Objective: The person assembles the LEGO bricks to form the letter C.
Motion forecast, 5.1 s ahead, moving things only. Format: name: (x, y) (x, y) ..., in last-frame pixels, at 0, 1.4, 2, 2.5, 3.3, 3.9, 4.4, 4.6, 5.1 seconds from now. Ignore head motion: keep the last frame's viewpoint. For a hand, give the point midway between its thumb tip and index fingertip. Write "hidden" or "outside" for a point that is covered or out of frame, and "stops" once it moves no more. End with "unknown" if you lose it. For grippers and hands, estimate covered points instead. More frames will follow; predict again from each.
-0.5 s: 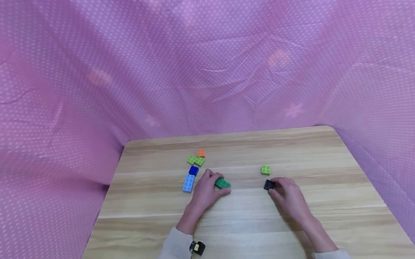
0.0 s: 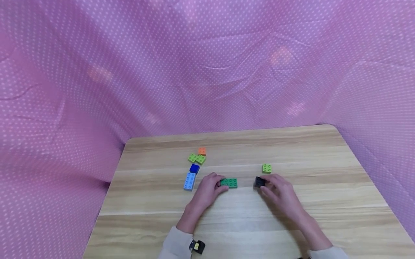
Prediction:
black 2x2 LEGO brick: (259, 182) (238, 181) stops
dark blue 2x2 LEGO brick: (195, 169) (195, 169) (195, 169) (195, 169) (195, 168) (203, 169) (210, 176) (214, 178) (220, 181)
left hand: (224, 182) (225, 184) (225, 183) (203, 166) (192, 169) (200, 169) (208, 176) (212, 178) (218, 182)
right hand: (258, 183) (234, 181) (229, 181) stops

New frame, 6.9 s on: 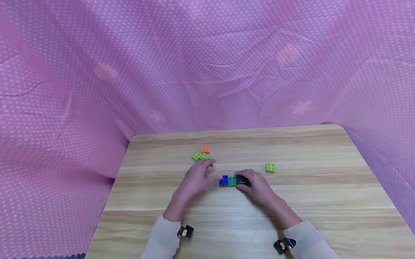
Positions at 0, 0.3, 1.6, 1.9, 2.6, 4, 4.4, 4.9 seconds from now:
lime green 2x2 LEGO brick: (196, 155) (196, 155) (197, 154) (206, 161) (222, 176) stops
left hand: (215, 168) (199, 158) (195, 156) (203, 162) (218, 177) (222, 178) (223, 178) (212, 163)

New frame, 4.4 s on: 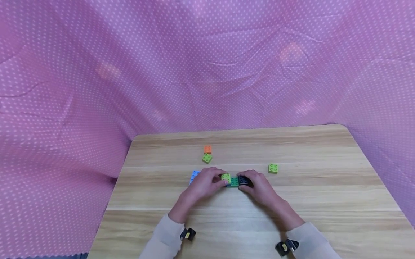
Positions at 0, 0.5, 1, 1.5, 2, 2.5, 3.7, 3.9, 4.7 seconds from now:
lime green 2x2 LEGO brick: (207, 158) (207, 158) (207, 158) (207, 157) (214, 162) (223, 173) stops
left hand: (225, 177) (214, 162) (205, 156) (204, 156) (213, 161) (222, 172) stops

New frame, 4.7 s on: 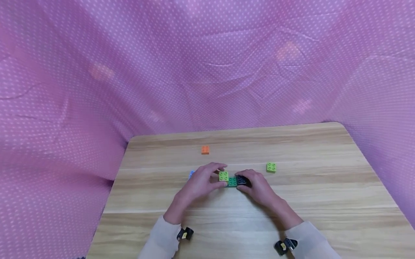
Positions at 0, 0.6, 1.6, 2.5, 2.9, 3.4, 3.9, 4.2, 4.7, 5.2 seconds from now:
orange 2x2 LEGO brick: (205, 150) (205, 150) (212, 153) (221, 173) stops
left hand: (224, 174) (204, 147) (210, 154) (217, 173) (219, 175) (223, 173) (224, 174) (224, 174) (221, 172) (192, 176)

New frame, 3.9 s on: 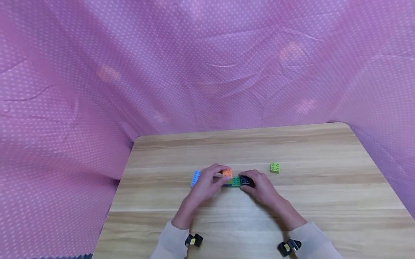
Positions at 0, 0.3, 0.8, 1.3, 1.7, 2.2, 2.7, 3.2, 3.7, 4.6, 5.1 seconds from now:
light blue 2x4 LEGO brick: (195, 178) (195, 178) (195, 178) (195, 178) (197, 179) (201, 178) (220, 167) (235, 167) (236, 170) stops
left hand: (228, 173) (227, 173) (225, 172) (196, 175) (194, 183) (195, 181) (213, 169) (226, 169) (227, 171) stops

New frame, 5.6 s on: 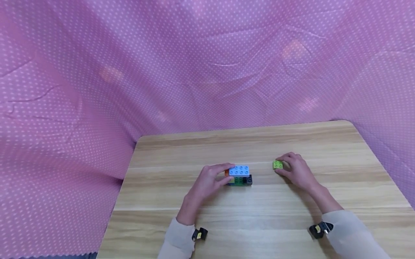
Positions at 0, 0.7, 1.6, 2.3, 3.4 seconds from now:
lime green 2x2 LEGO brick: (278, 165) (267, 170) (252, 174) (250, 172) hidden
right hand: (273, 165) (262, 172) (245, 176) (242, 172) (243, 169)

